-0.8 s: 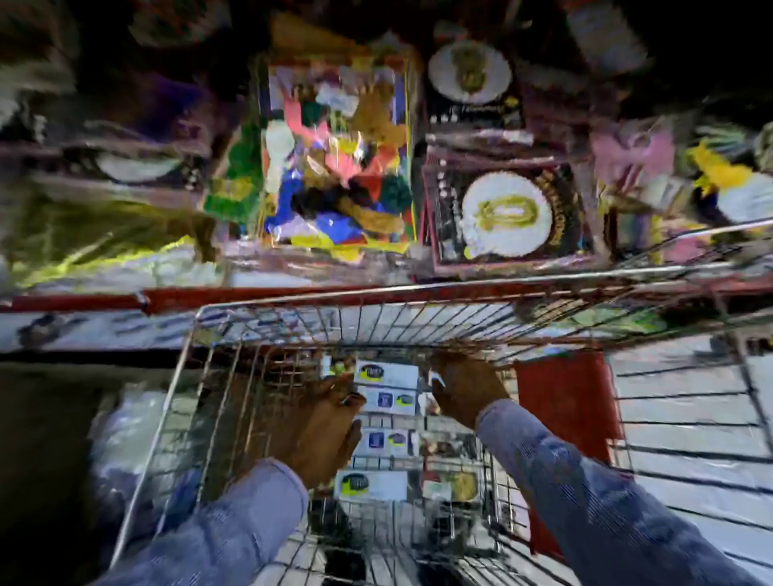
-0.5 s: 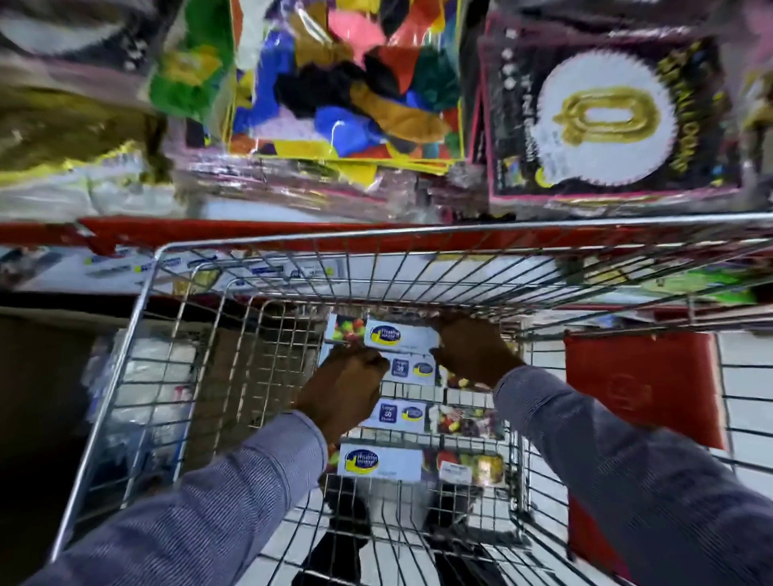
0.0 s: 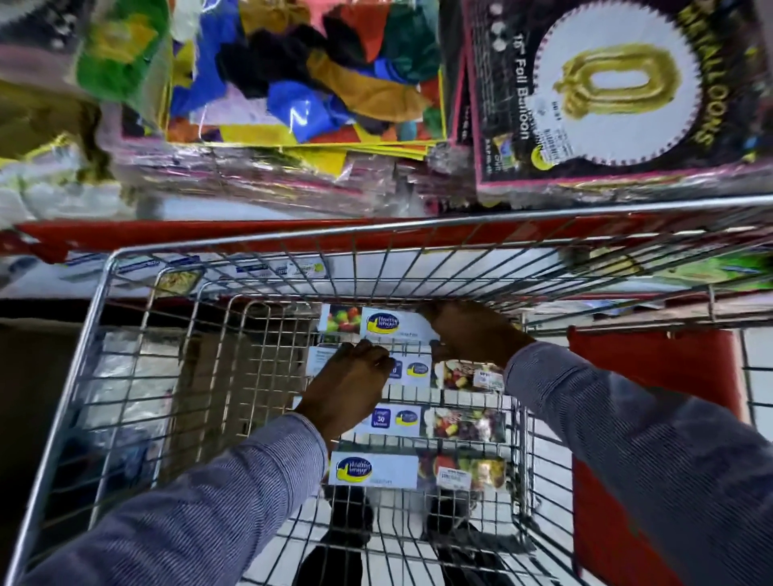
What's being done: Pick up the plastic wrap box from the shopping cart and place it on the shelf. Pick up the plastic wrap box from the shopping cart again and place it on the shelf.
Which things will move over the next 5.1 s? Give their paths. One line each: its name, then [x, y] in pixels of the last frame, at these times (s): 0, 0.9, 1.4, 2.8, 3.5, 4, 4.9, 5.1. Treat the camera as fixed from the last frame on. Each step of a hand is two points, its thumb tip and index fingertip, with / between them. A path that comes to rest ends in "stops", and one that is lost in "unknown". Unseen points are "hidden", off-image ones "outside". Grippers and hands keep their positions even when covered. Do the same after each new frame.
light blue plastic wrap box: [405, 369] [422, 464] hidden hidden hidden hidden hidden hidden
left hand: [373, 376]/[389, 355] [297, 574]/[354, 411] unknown

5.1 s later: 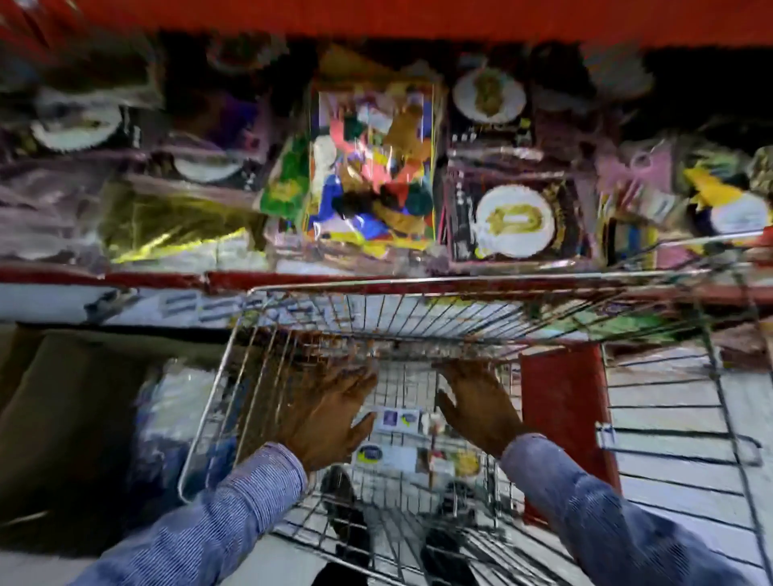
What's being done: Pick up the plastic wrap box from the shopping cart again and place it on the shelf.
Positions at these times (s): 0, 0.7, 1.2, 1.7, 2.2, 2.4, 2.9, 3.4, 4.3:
light blue plastic wrap box: [405, 422] [401, 394] [398, 307] hidden outside outside outside outside outside
light blue plastic wrap box: [405, 459] [400, 457] [401, 407] hidden hidden outside outside outside outside
left hand: [374, 412]/[370, 376] [371, 463]/[387, 434] [372, 429]/[384, 381] [440, 131]/[430, 10] outside outside outside outside outside
right hand: [439, 392]/[436, 362] [421, 413]/[415, 381] [421, 347]/[412, 291] outside outside outside outside outside outside

